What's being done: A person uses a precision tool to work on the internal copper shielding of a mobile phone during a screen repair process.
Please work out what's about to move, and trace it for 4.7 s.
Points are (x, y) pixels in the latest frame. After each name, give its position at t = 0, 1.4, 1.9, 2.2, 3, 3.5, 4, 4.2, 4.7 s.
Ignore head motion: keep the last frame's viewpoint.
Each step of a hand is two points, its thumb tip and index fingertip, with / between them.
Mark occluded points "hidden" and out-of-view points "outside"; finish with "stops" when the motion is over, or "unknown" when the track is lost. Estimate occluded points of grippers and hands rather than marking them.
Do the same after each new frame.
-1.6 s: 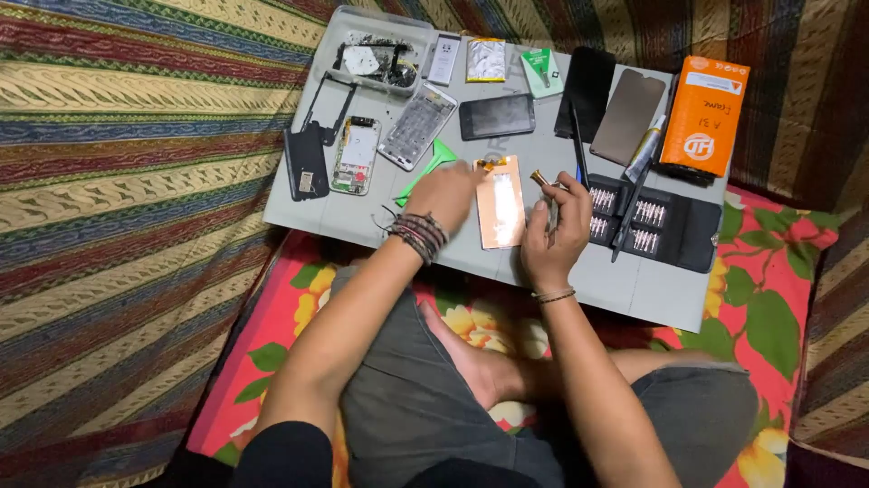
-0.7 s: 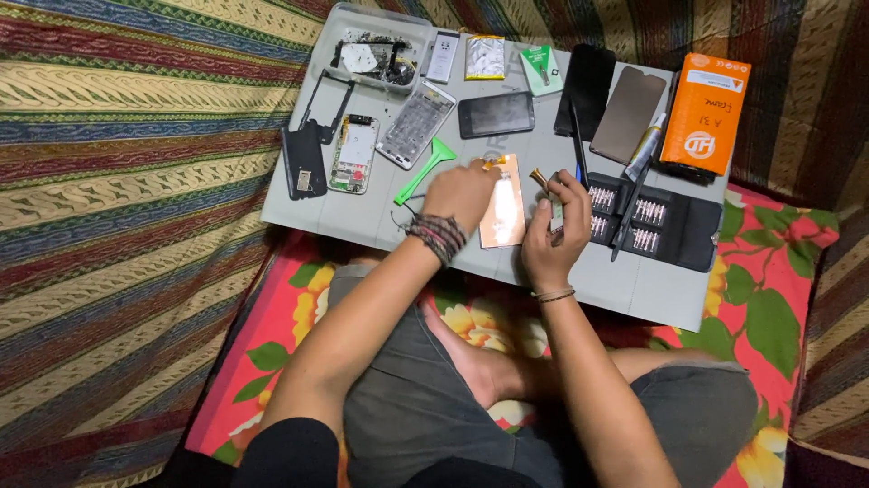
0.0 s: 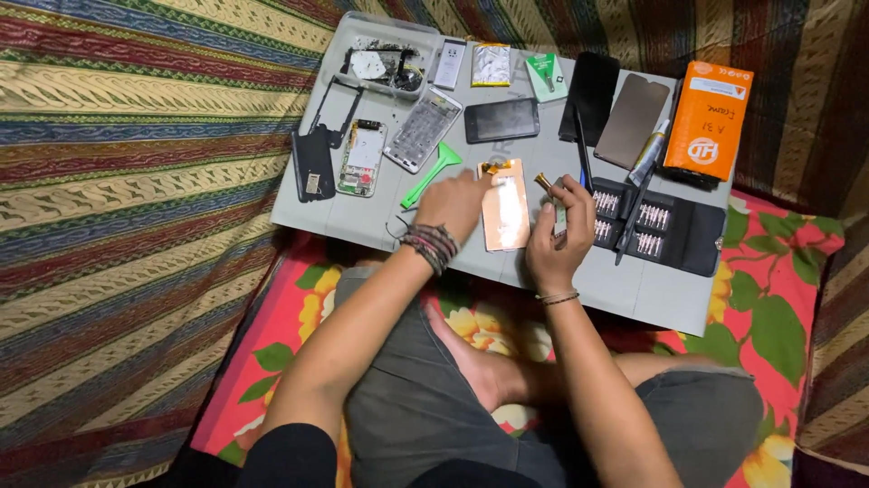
flat metal scraper tool: (559, 218) (517, 216) stops
left hand: (472, 189)/(485, 189) (461, 195)/(474, 176) (461, 199)/(474, 193) (486, 205)/(473, 187) stops
right hand: (548, 201)/(550, 187) (503, 204)/(505, 195) (509, 204)/(511, 197) (507, 207)/(515, 205) stops

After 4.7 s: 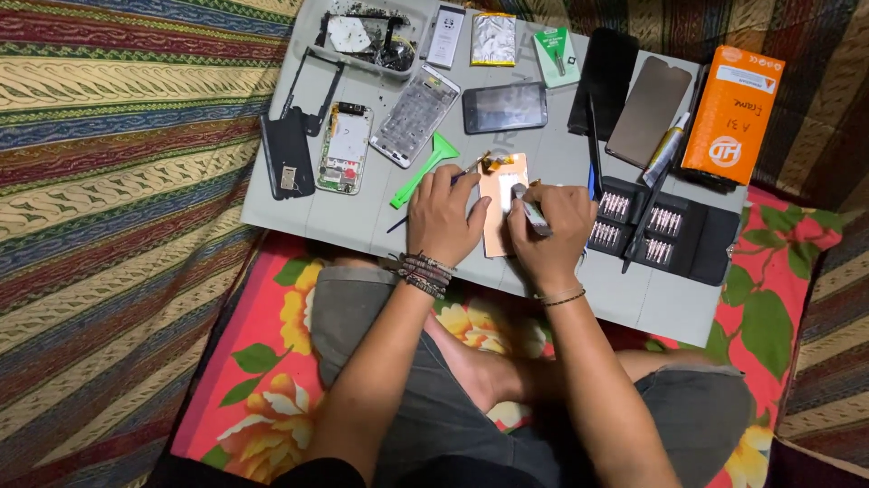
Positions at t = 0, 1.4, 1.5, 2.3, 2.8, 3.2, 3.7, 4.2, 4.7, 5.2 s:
flat metal scraper tool: (532, 211) (534, 210) (535, 210) (528, 205) (529, 207) (530, 205) (612, 216) (559, 178) (545, 138) (537, 208)
gold precision screwdriver: hidden hidden hidden hidden hidden hidden (551, 208) (548, 180) (547, 174) (546, 166)
right hand: (518, 198)/(523, 200) (519, 199)/(525, 200) (520, 198)/(524, 199) (515, 194)/(518, 194) (516, 194)/(518, 193) (517, 195)/(519, 192) (609, 198)/(608, 166) (550, 187)/(548, 176) (547, 161)/(532, 138) (516, 202)/(519, 181)

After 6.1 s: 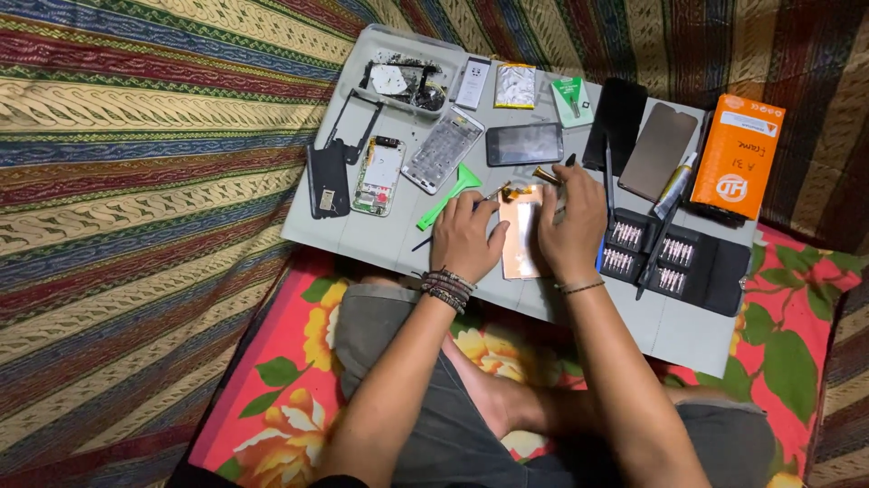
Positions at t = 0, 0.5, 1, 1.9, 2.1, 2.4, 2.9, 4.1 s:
flat metal scraper tool: (562, 191) (535, 193) (569, 233) (569, 230) (567, 239) (565, 233) (544, 233) (545, 236)
gold precision screwdriver: (550, 179) (521, 186) (532, 196) (535, 181) stops
right hand: (548, 187)/(551, 168) (520, 190)/(519, 170) (550, 220)/(553, 203) (554, 214)/(556, 194) (547, 220)/(543, 213) (550, 216)/(542, 210) (524, 220)/(531, 212) (532, 219)/(532, 223)

